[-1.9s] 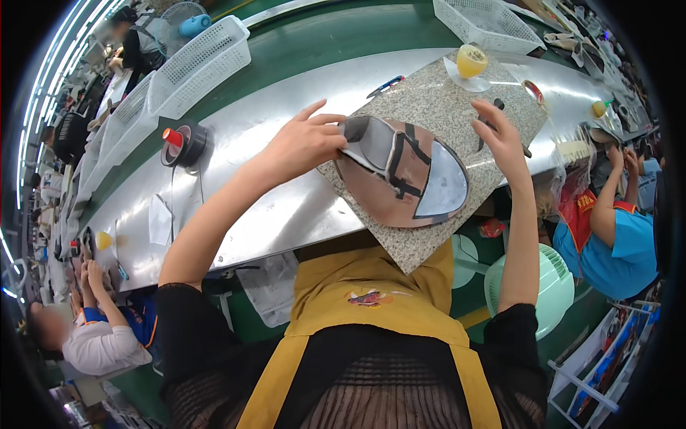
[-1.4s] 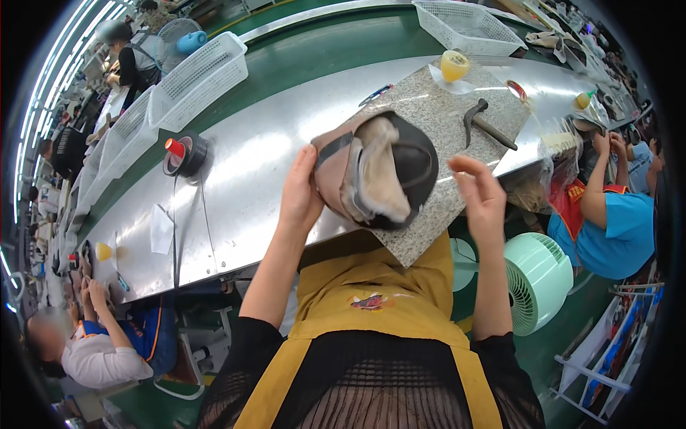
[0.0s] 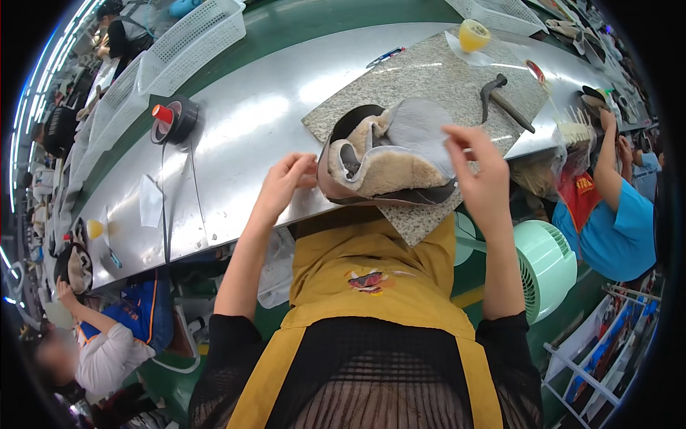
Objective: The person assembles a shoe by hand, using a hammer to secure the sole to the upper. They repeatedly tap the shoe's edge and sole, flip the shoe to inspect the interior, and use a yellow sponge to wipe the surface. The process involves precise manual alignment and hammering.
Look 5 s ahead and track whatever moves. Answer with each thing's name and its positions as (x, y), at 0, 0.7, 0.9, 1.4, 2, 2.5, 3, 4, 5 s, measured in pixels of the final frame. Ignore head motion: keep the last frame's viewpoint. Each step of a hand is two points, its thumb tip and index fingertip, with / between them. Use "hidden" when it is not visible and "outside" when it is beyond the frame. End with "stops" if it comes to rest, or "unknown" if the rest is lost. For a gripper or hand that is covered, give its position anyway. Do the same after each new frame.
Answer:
brown shoe upper with grey lining and black tape: (388, 156) (394, 156) (391, 156) (397, 165) (399, 166) (400, 166) (397, 155) (421, 157) (357, 162)
left hand: (305, 152)/(317, 154) (380, 134)/(377, 120) (370, 116)/(365, 115) (377, 122)/(376, 116) (378, 108)/(377, 114) (377, 127)/(399, 122) (337, 158)/(362, 155) (389, 176)/(413, 155) (327, 213)/(325, 185)
right hand: (448, 149)/(443, 129) (395, 174)/(398, 162) (409, 194)/(413, 187) (441, 156)/(445, 128) (417, 120)/(412, 111) (419, 100)/(416, 96) (429, 100)/(431, 89) (489, 164)/(484, 150) (414, 174)/(412, 157)

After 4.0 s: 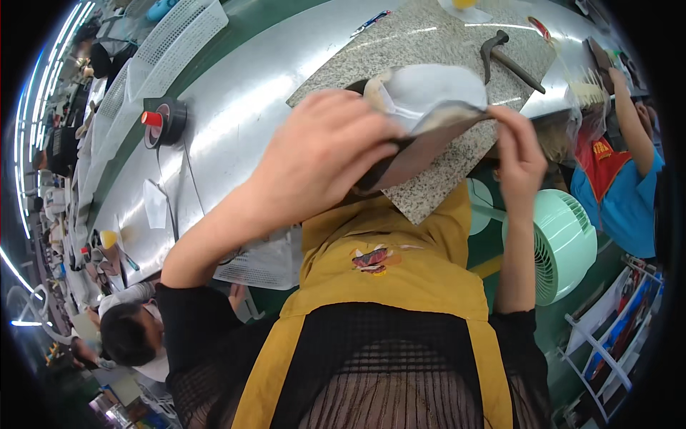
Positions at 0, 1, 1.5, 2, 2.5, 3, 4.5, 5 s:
brown shoe upper with grey lining and black tape: (418, 127) (343, 139) (356, 143) (355, 142) (360, 146) (365, 157) (416, 222) (426, 215)
left hand: (375, 155)/(399, 128) (320, 197)/(314, 168) (361, 191)/(365, 171) (351, 198)/(353, 177) (384, 183)/(379, 175) (380, 183)/(379, 175) (394, 194)/(386, 187) (401, 180)/(398, 172)
right hand: (495, 131)/(488, 115) (411, 146)/(408, 128) (404, 150)/(395, 127) (402, 129)/(395, 99) (418, 135)/(402, 109) (421, 158)/(398, 145) (442, 204)/(445, 196) (455, 191)/(460, 188)

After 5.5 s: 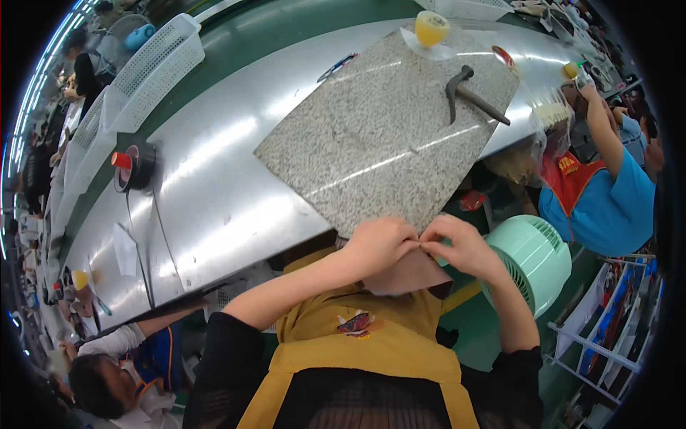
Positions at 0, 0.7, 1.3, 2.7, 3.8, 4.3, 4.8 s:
brown shoe upper with grey lining and black tape: (405, 273) (406, 268) (404, 268) (398, 271) stops
dark metal cobbler's hammer: (472, 97) (472, 97) (472, 97) (459, 254) (450, 262) (440, 266) (450, 248)
left hand: (412, 244)/(407, 240) (404, 241)/(407, 236) (400, 244)/(410, 239) (394, 248)/(406, 241) (382, 246)/(389, 241) (381, 246)/(395, 239) (377, 249)/(394, 245)
right hand: (426, 247)/(427, 241) (425, 237)/(426, 233) (468, 151)/(470, 139) (449, 260)/(447, 241) (436, 268)/(434, 244) (432, 264)/(428, 248) (433, 264)/(429, 240)

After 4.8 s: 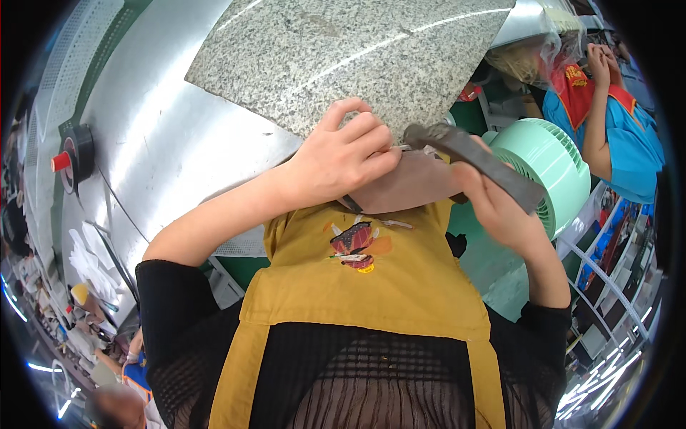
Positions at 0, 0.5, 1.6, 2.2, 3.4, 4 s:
brown shoe upper with grey lining and black tape: (399, 182) (398, 181) (384, 186) (389, 182) (376, 187) (377, 185)
dark metal cobbler's hammer: (475, 163) (481, 158) (443, 183) (465, 175) (426, 188) (432, 184)
left hand: (373, 161)/(394, 154) (366, 162)/(386, 153) (355, 162)/(372, 148) (355, 161)/(369, 154) (339, 164)/(356, 159) (337, 164)/(350, 156)
right hand: (450, 181)/(444, 149) (450, 176)/(444, 147) (430, 193)/(419, 156) (428, 193)/(423, 156) (418, 185)/(406, 157) (417, 183)/(402, 155)

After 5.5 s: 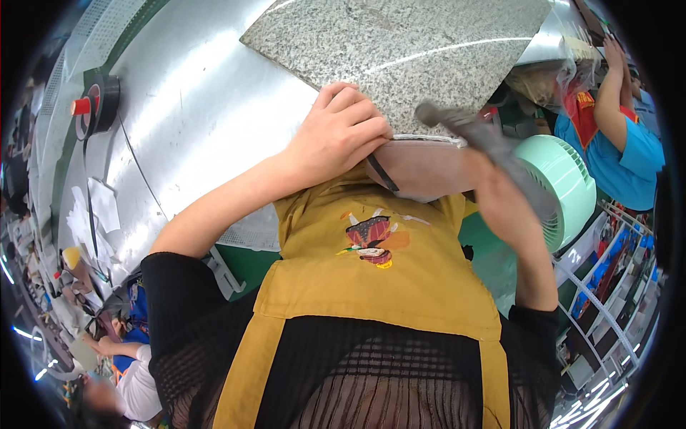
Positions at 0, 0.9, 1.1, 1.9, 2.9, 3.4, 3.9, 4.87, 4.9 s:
brown shoe upper with grey lining and black tape: (416, 167) (432, 190) (430, 174) (421, 178) (424, 170) (421, 177) (421, 174) (416, 174) (414, 175)
dark metal cobbler's hammer: (488, 152) (492, 154) (513, 148) (479, 174) (501, 152) (480, 159) (487, 153) (471, 164) (479, 163)
left hand: (380, 140)/(383, 133) (427, 163)/(425, 155) (420, 142)/(421, 135) (403, 148)/(421, 136) (393, 151)/(405, 145) (393, 153)/(408, 145) (388, 150)/(398, 145) (383, 152)/(389, 149) (384, 151)/(390, 149)
right hand: (458, 158)/(447, 135) (462, 163)/(466, 146) (485, 155)/(484, 139) (463, 166)/(459, 152) (481, 153)/(470, 147) (473, 158)/(460, 142) (469, 154)/(460, 144) (453, 176)/(442, 142) (454, 177)/(443, 143)

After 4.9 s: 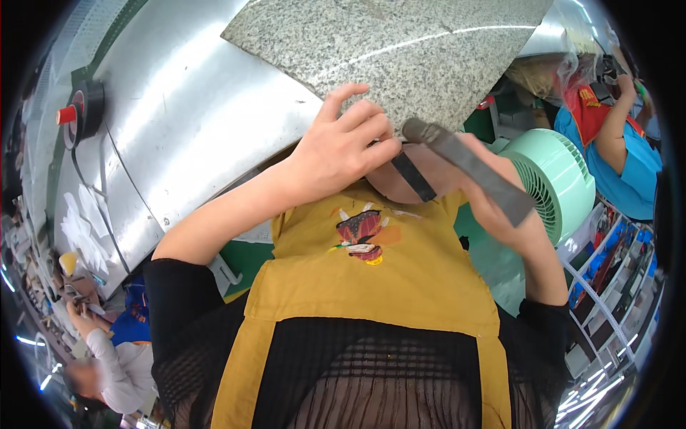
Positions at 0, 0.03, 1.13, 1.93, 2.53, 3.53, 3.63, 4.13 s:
dark metal cobbler's hammer: (469, 166) (478, 165) (492, 173) (479, 175) (468, 180) (471, 172) (482, 170) (456, 186)
left hand: (377, 150)/(383, 147) (378, 149)/(384, 147) (413, 141)/(415, 136) (399, 147)/(408, 141) (399, 155)/(405, 147) (384, 152)/(395, 143) stops
right hand: (450, 178)/(439, 143) (451, 179)/(440, 143) (478, 169)/(471, 160) (464, 177)/(452, 151) (457, 185)/(452, 154) (451, 184)/(444, 152) (462, 175)/(449, 151) (449, 189)/(440, 161)

